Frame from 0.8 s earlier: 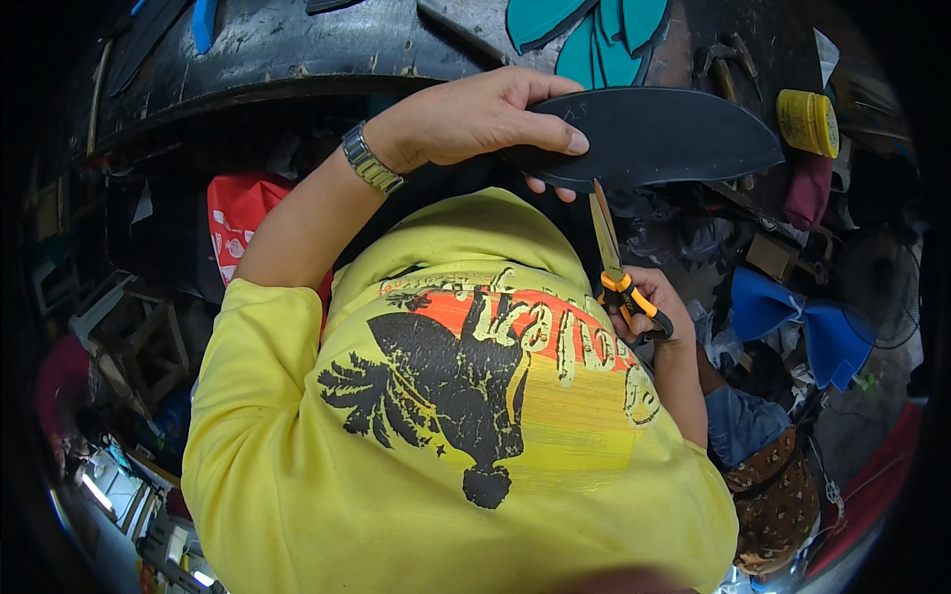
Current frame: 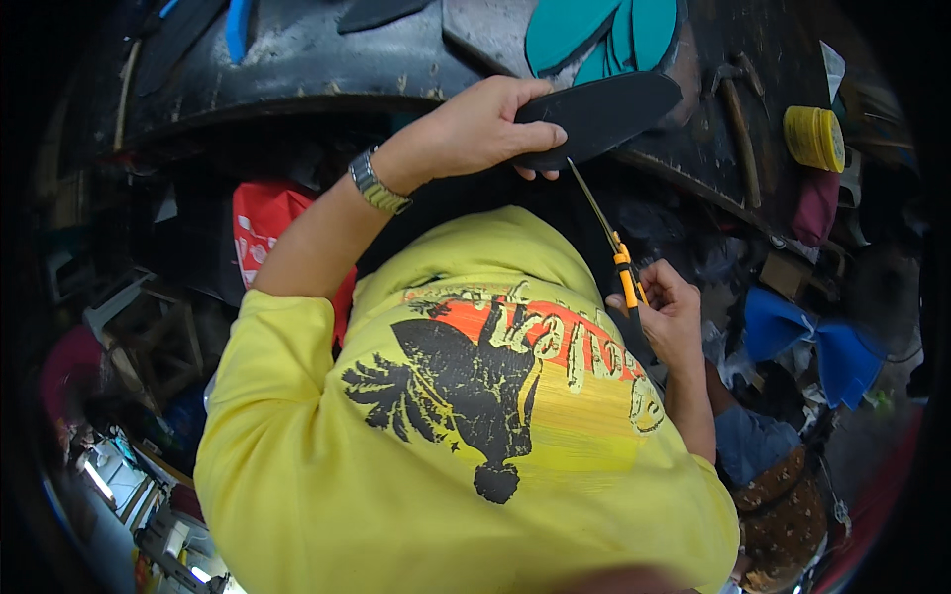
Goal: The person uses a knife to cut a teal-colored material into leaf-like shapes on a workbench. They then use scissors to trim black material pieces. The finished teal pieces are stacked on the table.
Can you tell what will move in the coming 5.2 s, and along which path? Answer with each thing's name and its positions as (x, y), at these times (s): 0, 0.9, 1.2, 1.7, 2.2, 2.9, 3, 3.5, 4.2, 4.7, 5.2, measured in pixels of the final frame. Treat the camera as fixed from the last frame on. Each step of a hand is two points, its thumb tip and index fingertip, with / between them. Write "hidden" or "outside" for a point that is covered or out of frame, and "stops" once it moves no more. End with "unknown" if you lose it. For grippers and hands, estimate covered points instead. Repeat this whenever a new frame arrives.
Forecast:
orange and black scissors: (623, 258) (645, 167) (634, 163) (697, 178) (693, 192) (627, 261) (628, 261) (623, 260) (619, 266) (617, 272) (609, 253)
black and teal leaf-shaped piece: (597, 116) (353, 15) stops
black and teal leaf-shaped piece: (572, 21) outside outside (590, 214) (636, 100) (622, 100) (623, 101) (621, 101) (630, 111) (637, 123) (610, 96)
left hand: (571, 136)/(584, 116) (584, 30)/outside outside (611, 171)/(602, 179) (591, 148)/(596, 125) (581, 130)/(587, 106) (582, 130)/(589, 105) (580, 133)/(587, 103) (582, 142)/(594, 111) (587, 150)/(602, 116) (567, 122)/(574, 89)
right hand: (608, 304)/(633, 294) (647, 202)/(629, 211) (638, 194)/(619, 209) (659, 194)/(640, 167) (666, 239)/(657, 216) (639, 313)/(627, 280) (638, 313)/(628, 281) (628, 309)/(628, 282) (628, 315)/(619, 284) (630, 322)/(619, 291) (600, 301)/(617, 283)

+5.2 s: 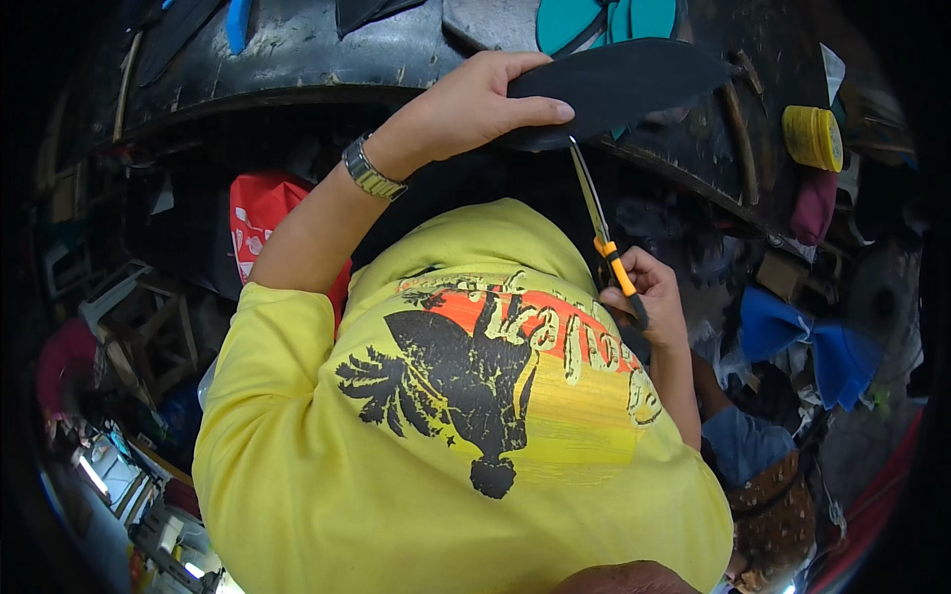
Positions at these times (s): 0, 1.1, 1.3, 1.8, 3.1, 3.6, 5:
orange and black scissors: (606, 248) (610, 204) (611, 207) (634, 197) (647, 15) (652, 14) (647, 238)
black and teal leaf-shaped piece: (609, 91) outside stops
black and teal leaf-shaped piece: hidden outside outside outside outside outside (618, 73)
left hand: (567, 114)/(574, 82) outside outside outside outside outside (583, 117)/(588, 96)
right hand: (597, 295)/(615, 278) (599, 243)/(604, 242) (600, 242)/(609, 242) (626, 234)/(627, 230) (634, 41)/(667, 59) (643, 36)/(668, 57) (651, 285)/(637, 252)

